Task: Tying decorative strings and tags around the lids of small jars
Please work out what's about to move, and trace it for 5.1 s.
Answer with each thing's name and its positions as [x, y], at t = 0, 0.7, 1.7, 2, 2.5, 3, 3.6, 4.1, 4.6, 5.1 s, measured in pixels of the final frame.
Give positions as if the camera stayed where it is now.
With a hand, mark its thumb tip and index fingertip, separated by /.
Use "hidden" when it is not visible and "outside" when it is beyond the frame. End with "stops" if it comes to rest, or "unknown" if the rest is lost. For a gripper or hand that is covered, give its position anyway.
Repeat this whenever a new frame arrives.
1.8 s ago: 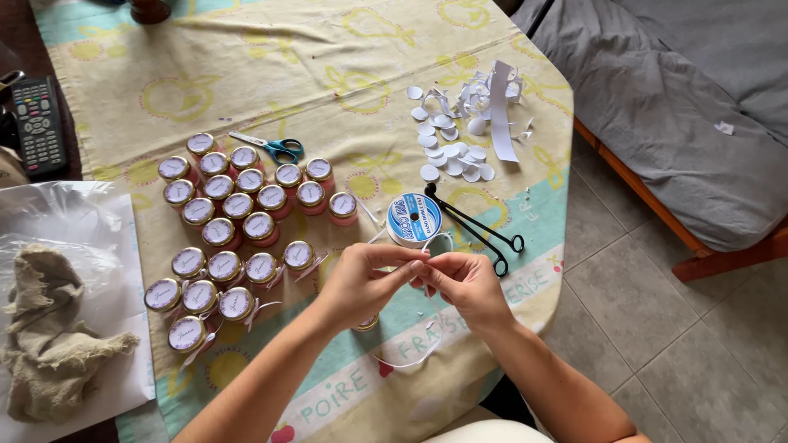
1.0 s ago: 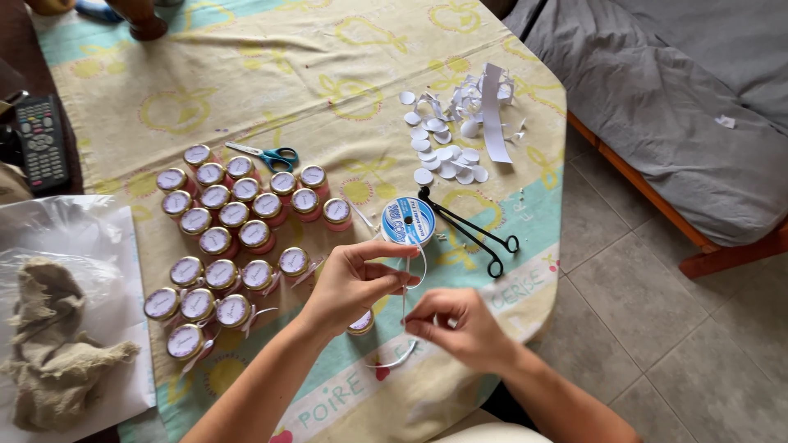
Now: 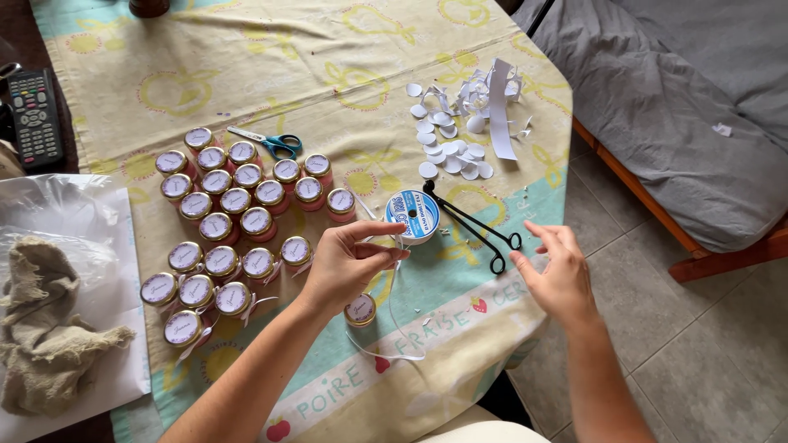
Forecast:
black metal wick trimmer: [472, 224] [502, 215] [473, 296] [473, 297] [468, 301] [487, 223] stops
length of thin white ribbon: [394, 314] [374, 344] [369, 352] [368, 353] [367, 352] [376, 343] [339, 330] [367, 300] [352, 325] [345, 327]
left hand: [401, 257]/[405, 226] [401, 274]/[415, 242] [415, 278]/[424, 232] [415, 290]/[428, 234] [413, 293]/[427, 235] [395, 250]/[383, 188] [277, 307]/[269, 278] [349, 319]/[358, 320] [351, 338]/[352, 353] [346, 323]/[346, 331]
right hand: [515, 254]/[526, 224] [529, 257]/[529, 239] [521, 329]/[486, 325] [520, 333]/[488, 326] [507, 341]/[497, 331] [514, 261]/[514, 236] [406, 305]/[397, 317] [383, 287]/[372, 279] [395, 341]/[398, 341] [349, 318]/[357, 323]

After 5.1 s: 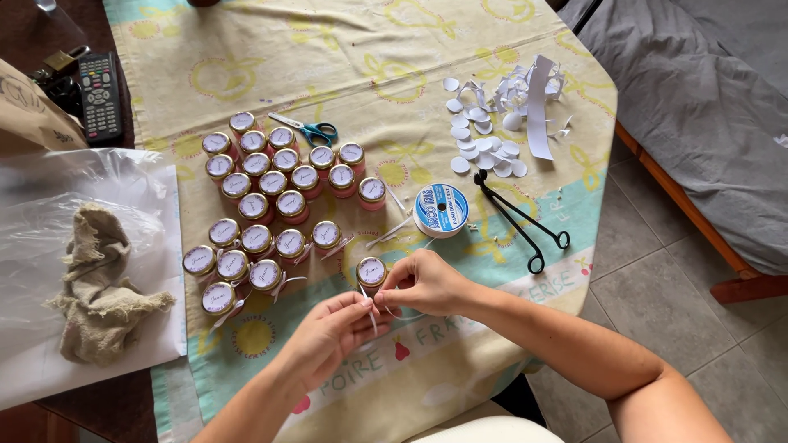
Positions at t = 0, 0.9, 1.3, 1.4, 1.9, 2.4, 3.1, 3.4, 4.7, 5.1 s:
length of thin white ribbon: [369, 308] [378, 304] [374, 308] [379, 308] [381, 325] [399, 307] [394, 320] [382, 330] [388, 296] [374, 297]
left hand: [371, 304]/[370, 312] [386, 314]/[397, 318] [386, 315]/[392, 320] [389, 326]/[395, 326] [400, 351]/[404, 362] [393, 340]/[401, 322] [390, 343]/[388, 345] [370, 343]/[367, 319] [372, 302]/[388, 269] [358, 298]/[360, 298]
right hand: [374, 299]/[381, 305] [393, 337]/[403, 336] [392, 332]/[398, 333] [405, 332]/[394, 320] [398, 342]/[392, 335] [397, 337]/[400, 351] [394, 340]/[393, 340] [395, 326]/[396, 323] [392, 298]/[399, 302] [386, 306]/[394, 311]

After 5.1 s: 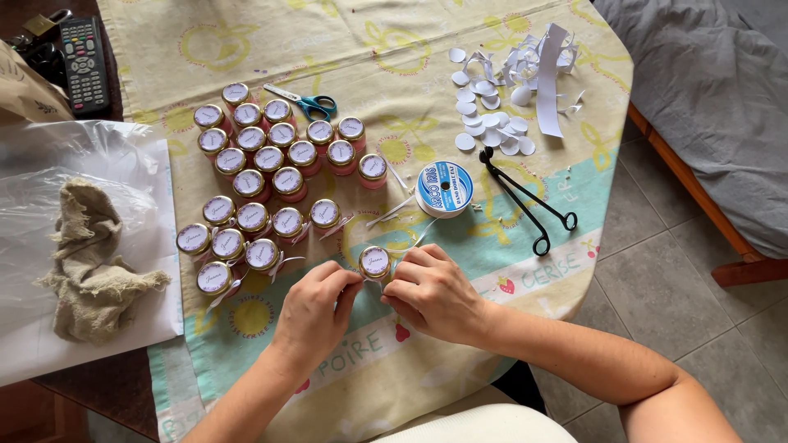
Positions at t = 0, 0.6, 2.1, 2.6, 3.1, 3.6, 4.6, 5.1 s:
small pink jar with gold lid and white label: [376, 263] [376, 293] [384, 289] [381, 301] [381, 297] [378, 293] [375, 300] [360, 286]
length of thin white ribbon: [373, 281] [379, 282] [387, 293] [389, 314] [384, 291] [376, 283] [364, 266] [380, 297]
left hand: [357, 281]/[359, 281] [352, 287]/[355, 299] [389, 307]/[386, 322] [377, 309]/[384, 264] [389, 298]/[383, 281] [338, 293]/[344, 295] [378, 315]/[361, 275] [369, 304]/[350, 259]
right hand: [385, 290]/[393, 295] [400, 273]/[411, 278] [389, 312]/[389, 320] [392, 278]/[403, 281] [387, 291]/[395, 293] [407, 276]/[417, 280] [397, 293]/[373, 274] [385, 294]/[385, 277]

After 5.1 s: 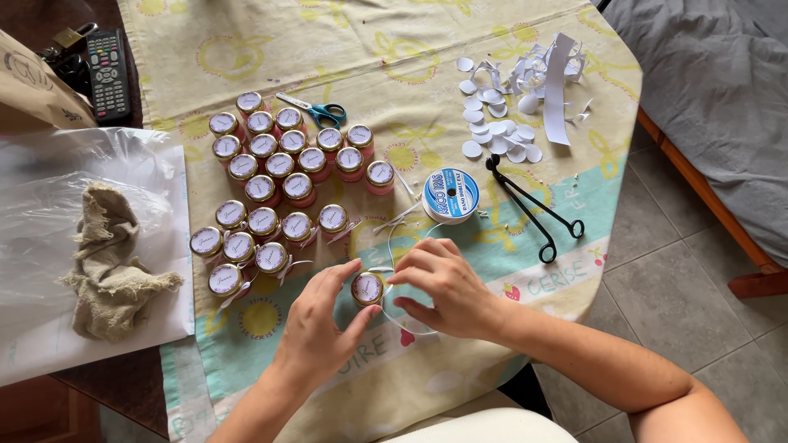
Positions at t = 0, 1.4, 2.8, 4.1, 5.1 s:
small pink jar with gold lid and white label: [367, 289] [386, 290] [384, 287] [385, 288] [377, 291]
length of thin white ribbon: [387, 302] [386, 269] [387, 267] [379, 277] [372, 284]
left hand: [376, 308]/[358, 263] [365, 288]/[371, 290] [379, 280]/[379, 279] [378, 278]/[375, 281] [372, 274]/[373, 279]
right hand: [392, 298]/[392, 282] [401, 274]/[408, 272] [391, 246]/[395, 278] [385, 280]/[382, 275] [373, 288]/[375, 290]

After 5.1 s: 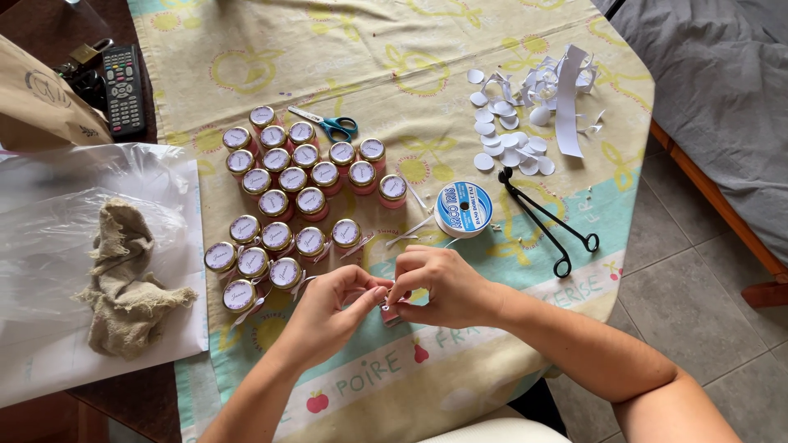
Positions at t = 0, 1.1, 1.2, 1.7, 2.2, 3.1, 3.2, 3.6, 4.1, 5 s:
length of thin white ribbon: [387, 302] [392, 304] [396, 301] [399, 295] [402, 296] [402, 298] [402, 299] [399, 301] [395, 303] [399, 296]
left hand: [387, 292]/[387, 296] [391, 298]/[393, 284] [392, 296]/[393, 291] [394, 290]/[387, 301] [396, 291]/[391, 292] [385, 295]/[378, 303] [384, 298]/[377, 306] [381, 310]/[378, 292] [388, 304]/[386, 298] [385, 307]/[389, 315]
right hand: [387, 305]/[389, 308] [390, 299]/[394, 298] [392, 299]/[394, 299] [398, 293]/[398, 299] [398, 295]/[397, 292] [421, 296]/[422, 296] [421, 299]/[424, 298] [425, 292]/[422, 282] [409, 333]/[400, 309] [410, 330]/[413, 302]

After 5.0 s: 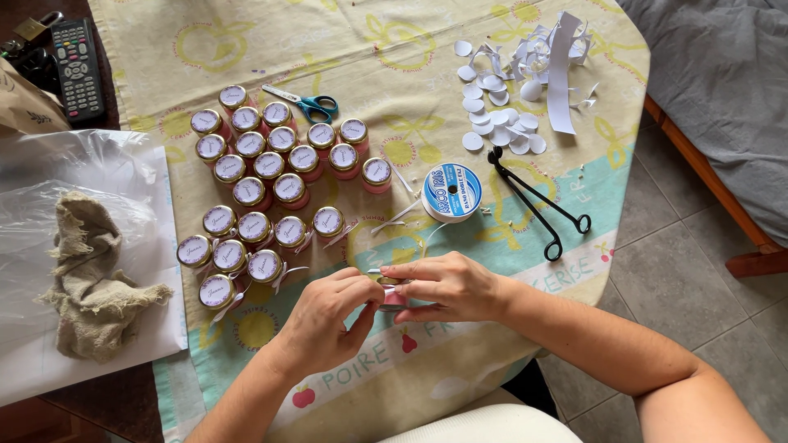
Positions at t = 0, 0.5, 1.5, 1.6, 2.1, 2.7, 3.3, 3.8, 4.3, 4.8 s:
small pink jar with gold lid and white label: [393, 295] [390, 296] [385, 297] [386, 297] [388, 295] [378, 281] [382, 279] stops
left hand: [371, 300]/[375, 308] [366, 307]/[376, 296] [376, 296]/[374, 297] [375, 298]/[373, 298] [383, 317]/[366, 266] [389, 293]/[361, 238] [391, 293]/[375, 246] [371, 292]/[367, 276] [368, 285]/[370, 271] [375, 283]/[370, 270]
right hand: [399, 322]/[400, 293] [399, 323]/[400, 284] [393, 320]/[387, 296] [394, 318]/[386, 295] [397, 313]/[381, 273] [393, 295]/[403, 284] [392, 292]/[401, 290] [400, 277]/[388, 267] [388, 269]/[384, 263] [386, 273]/[384, 266]

